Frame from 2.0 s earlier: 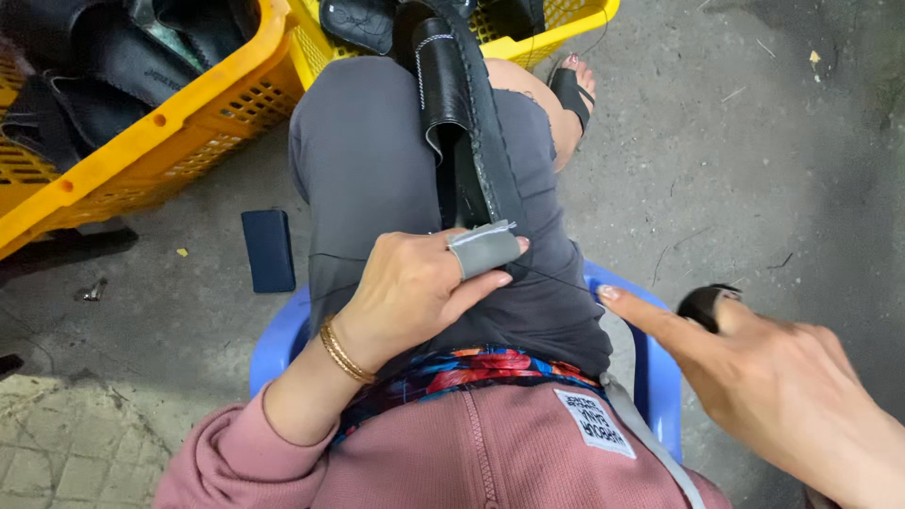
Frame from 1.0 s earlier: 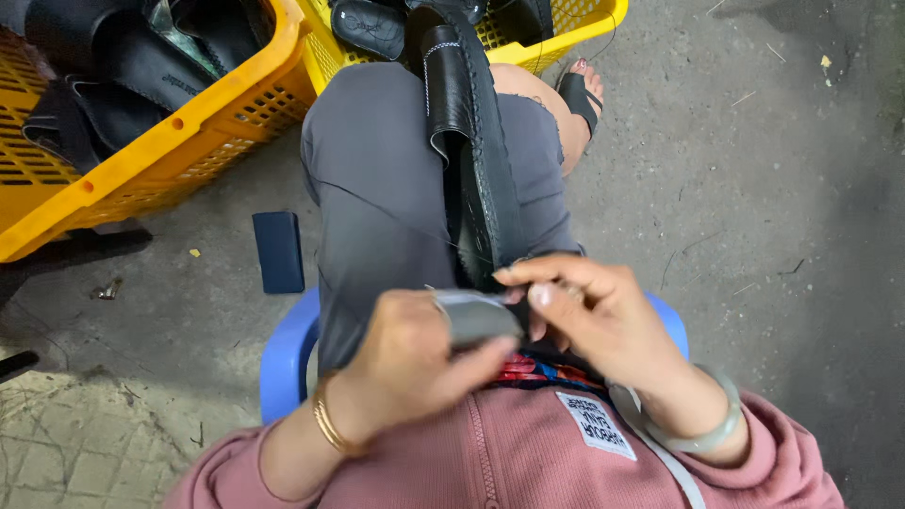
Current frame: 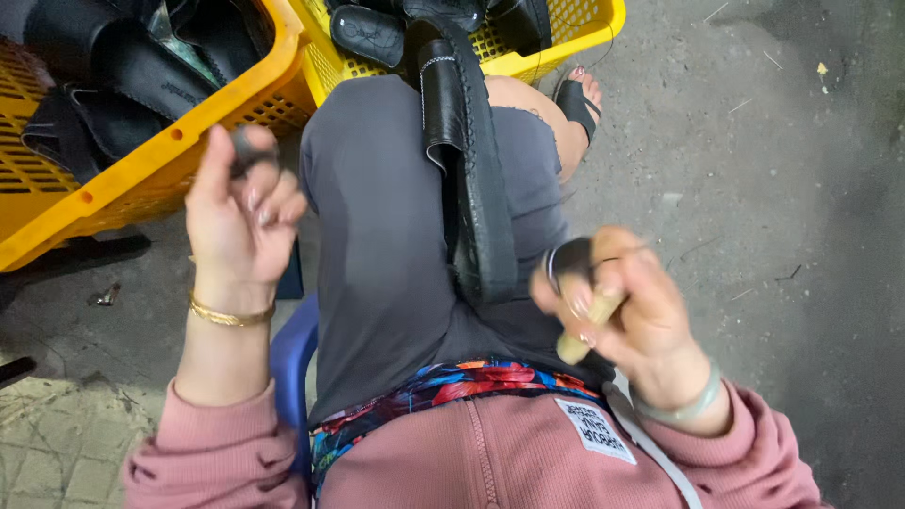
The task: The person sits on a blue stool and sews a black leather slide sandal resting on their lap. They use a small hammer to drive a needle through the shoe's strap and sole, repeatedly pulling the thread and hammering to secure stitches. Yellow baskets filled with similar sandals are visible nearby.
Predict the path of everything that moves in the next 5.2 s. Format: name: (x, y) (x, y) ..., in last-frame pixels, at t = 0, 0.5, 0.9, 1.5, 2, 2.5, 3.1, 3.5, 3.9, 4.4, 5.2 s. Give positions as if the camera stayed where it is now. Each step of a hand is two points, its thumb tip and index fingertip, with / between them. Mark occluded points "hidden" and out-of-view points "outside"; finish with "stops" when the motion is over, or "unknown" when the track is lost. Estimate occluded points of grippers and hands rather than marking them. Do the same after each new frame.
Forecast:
black leather slide sandal: (467, 156) (467, 156) (467, 156) (481, 157) (483, 167) (479, 162) (472, 164) (466, 158) stops
wooden-handled stitching awl: (590, 322) (639, 277) (582, 288) (577, 287) (538, 309) (533, 296) (715, 368) (638, 329) (560, 317) (791, 234) (585, 323)
black sewing thread: (389, 243) (381, 263) (377, 273) (337, 275) (406, 282) (471, 289) (555, 298) (390, 242) (493, 313) (685, 206) (382, 255)
left hand: (217, 133)/(264, 140) (505, 324)/(515, 311) (188, 241)/(165, 230) (509, 318)/(460, 251) (475, 334)/(455, 282) (472, 304)/(478, 261) (489, 286)/(512, 266) (273, 203)/(241, 161) (476, 349)/(478, 349) (395, 337)/(393, 288) (211, 148)/(247, 177)
right hand: (617, 257)/(611, 295) (581, 296)/(588, 264) (576, 317)/(519, 271) (608, 314)/(526, 275) (512, 333)/(512, 302) (519, 309)/(508, 271) (728, 370)/(657, 330) (594, 343)/(601, 346) (514, 316)/(516, 326) (742, 227)/(761, 178) (584, 259)/(578, 293)

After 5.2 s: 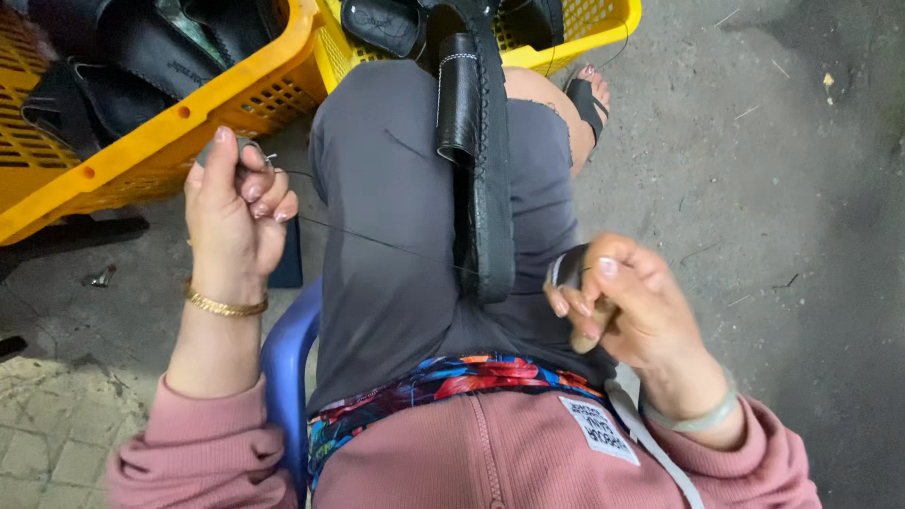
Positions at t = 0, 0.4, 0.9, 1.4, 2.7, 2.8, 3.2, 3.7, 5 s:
black leather slide sandal: (475, 147) (475, 147) (475, 147) (490, 149) (486, 156) (498, 155) (488, 153) (487, 159) (483, 148)
wooden-handled stitching awl: (594, 320) (606, 261) (586, 285) (581, 282) (543, 295) (543, 299) (541, 295) (728, 353) (565, 347)
black sewing thread: (389, 245) (399, 180) (468, 274) (338, 259) (471, 288) (473, 289) (478, 292) (581, 297) (398, 224)
left hand: (221, 128)/(257, 159) (436, 295)/(443, 286) (444, 306)/(412, 238) (515, 307)/(462, 250) (435, 303)/(427, 327) (484, 379)/(469, 366) (475, 313)/(476, 264) (488, 285)/(509, 251) (514, 363)/(528, 332)
right hand: (596, 256)/(587, 290) (599, 283)/(572, 251) (580, 314)/(527, 272) (569, 308)/(528, 266) (526, 316)/(505, 278) (523, 317)/(511, 277) (527, 306)/(512, 275) (705, 361)/(670, 304) (559, 363)/(514, 313)

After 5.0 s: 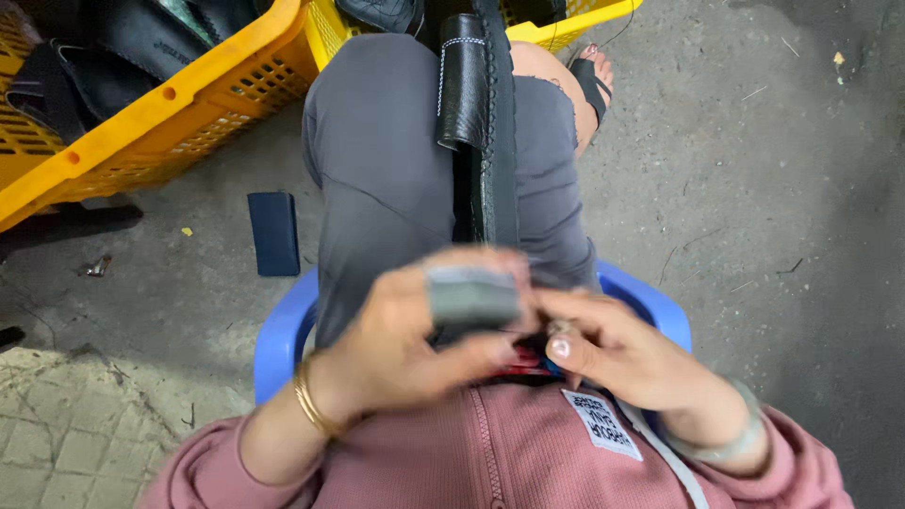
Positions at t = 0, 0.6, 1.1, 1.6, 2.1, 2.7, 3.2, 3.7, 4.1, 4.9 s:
black leather slide sandal: (479, 127) (479, 127) (479, 127) (481, 140) (506, 153) (493, 151) (484, 150) stops
wooden-handled stitching awl: (563, 331) (612, 252) (700, 244) (523, 191) (550, 219) (551, 203) (591, 349) (587, 383) (603, 450) (546, 338)
black sewing thread: (389, 205) (399, 196) (573, 252) (370, 266) (247, 274) hidden hidden (386, 288) (386, 288) hidden
left hand: (509, 347)/(524, 315) (231, 67)/(276, 50) (469, 218)/(447, 219) unknown
right hand: (557, 347)/(511, 297) (567, 255)/(570, 268) (660, 234)/(650, 269) (487, 191)/(501, 80) (514, 223)/(545, 125) (506, 224)/(521, 122) (552, 359)/(554, 353) (552, 392)/(563, 393) (569, 475)/(554, 468) (522, 344)/(534, 328)

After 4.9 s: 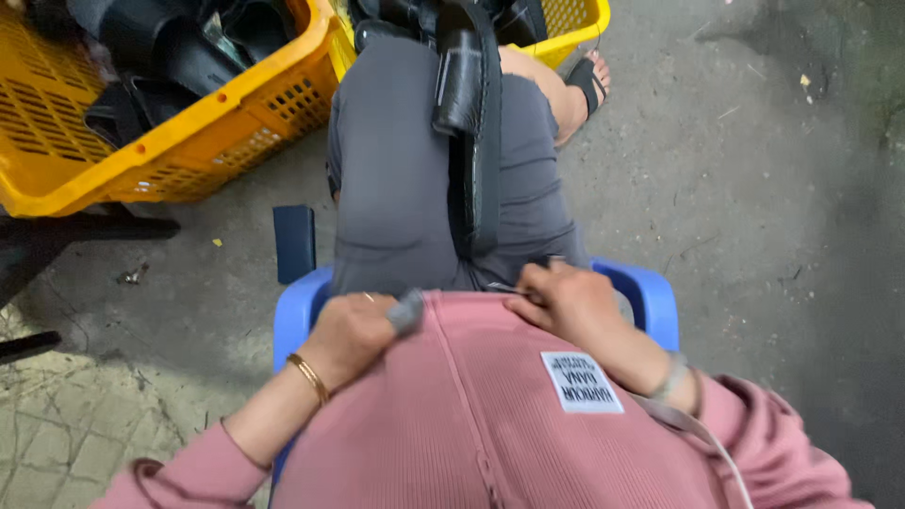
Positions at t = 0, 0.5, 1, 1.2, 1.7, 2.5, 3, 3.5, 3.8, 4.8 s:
black leather slide sandal: (470, 124) (470, 124) (472, 122) (473, 120) (477, 116) (475, 119) (474, 114) (471, 103) stops
wooden-handled stitching awl: (534, 296) (545, 232) (546, 227) (549, 228) (542, 223) (520, 232) (582, 253) (596, 243) (536, 230) (566, 253)
black sewing thread: hidden hidden hidden hidden hidden (464, 210) (436, 198) (409, 187) (466, 214) hidden
left hand: (403, 306)/(385, 322) (481, 260)/(453, 190) (480, 266)/(474, 151) (484, 265)/(476, 147) (484, 261)/(481, 144) (455, 225)/(458, 220) (472, 227)/(491, 192) (379, 171)/(370, 147) (457, 223)/(425, 241) (465, 263)/(452, 233)
right hand: (513, 301)/(523, 288) (533, 251)/(502, 217) (549, 248)/(504, 217) (556, 250)/(509, 219) (538, 242)/(504, 215) (518, 245)/(521, 226) (608, 258)/(533, 228) (560, 256)/(562, 263) (495, 233)/(501, 234) (542, 255)/(529, 220)

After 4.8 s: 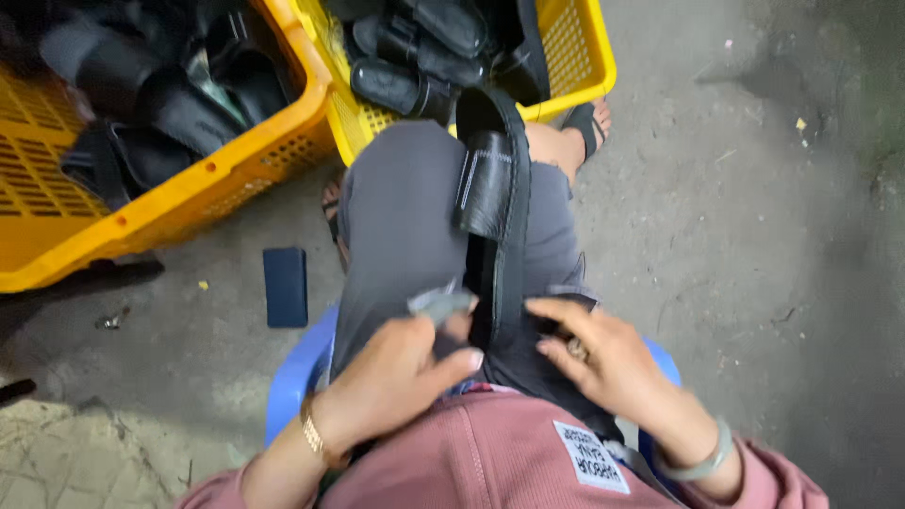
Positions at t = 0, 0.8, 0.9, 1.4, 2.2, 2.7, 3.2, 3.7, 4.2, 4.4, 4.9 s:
wooden-handled stitching awl: (577, 348) (588, 360) (600, 346) (574, 322) (564, 318) (564, 320) (546, 317) (537, 317) (709, 375) (636, 398) (553, 347)
black sewing thread: hidden (397, 282) (403, 277) (318, 303) (344, 282) (344, 282) (412, 298) (474, 312) (562, 318) (537, 316) (478, 312)
left hand: (473, 370)/(459, 331) (208, 157)/(262, 187) (214, 163)/(276, 179) (199, 242)/(215, 255) (492, 349)/(448, 296) (497, 348)/(463, 286) (480, 336)/(466, 284) (470, 325)/(474, 286) (490, 312)/(504, 281) (451, 307)/(469, 283) (459, 311)/(437, 323)
right hand: (552, 346)/(538, 309) (602, 290)/(603, 321) (621, 292)/(617, 318) (572, 339)/(545, 297) (557, 340)/(517, 306) (589, 343)/(518, 308) (528, 329)/(513, 306) (526, 325)/(508, 292) (715, 366)/(644, 326) (642, 407)/(596, 359) (511, 341)/(511, 338)

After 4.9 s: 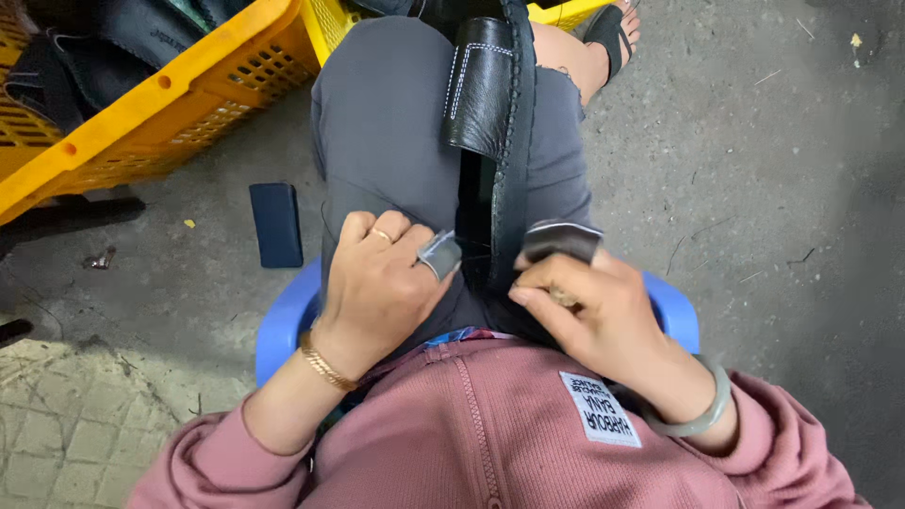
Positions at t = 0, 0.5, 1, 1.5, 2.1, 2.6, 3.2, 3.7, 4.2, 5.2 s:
wooden-handled stitching awl: (563, 296) (799, 201) (600, 258) (676, 245) (578, 257) (574, 255) (543, 252) (549, 249) (600, 272) (577, 257)
black sewing thread: (478, 256) (664, 169) (403, 195) (611, 116) (468, 252) hidden hidden (484, 247) (493, 253) (515, 266)
left hand: (456, 255)/(430, 269) (444, 307)/(375, 308) (214, 31)/(278, 32) (520, 278)/(504, 199) (414, 244)/(384, 190) (502, 282)/(463, 220) (489, 322)/(459, 320) (470, 257)/(479, 202) (487, 247)/(521, 206) (509, 282)/(498, 281)
right hand: (514, 288)/(514, 285) (736, 202)/(745, 153) (586, 239)/(599, 279) (606, 233)/(616, 240) (571, 284)/(525, 239) (578, 281)/(525, 237) (535, 271)/(558, 255) (544, 263)/(519, 218) (610, 283)/(545, 232) (537, 256)/(519, 262)

